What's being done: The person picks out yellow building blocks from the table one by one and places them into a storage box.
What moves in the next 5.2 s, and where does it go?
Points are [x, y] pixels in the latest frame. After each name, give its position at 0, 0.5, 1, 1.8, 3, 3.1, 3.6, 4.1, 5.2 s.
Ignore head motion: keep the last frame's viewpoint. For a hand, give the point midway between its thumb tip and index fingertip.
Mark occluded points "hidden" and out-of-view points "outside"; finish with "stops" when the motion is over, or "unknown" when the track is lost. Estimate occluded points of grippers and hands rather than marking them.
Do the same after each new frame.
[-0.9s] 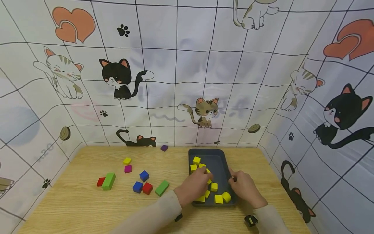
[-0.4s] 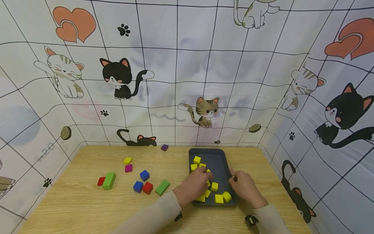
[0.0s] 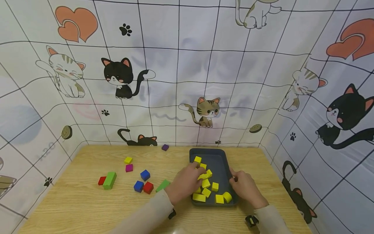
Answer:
small yellow block: [129, 160] [129, 160] [130, 159] [132, 158] [136, 159] [138, 159] [158, 158] [188, 163] [222, 179]
left hand: [205, 177] [180, 167] [146, 159] [136, 162] [140, 161] [142, 161] [162, 160] [192, 165] [226, 180]

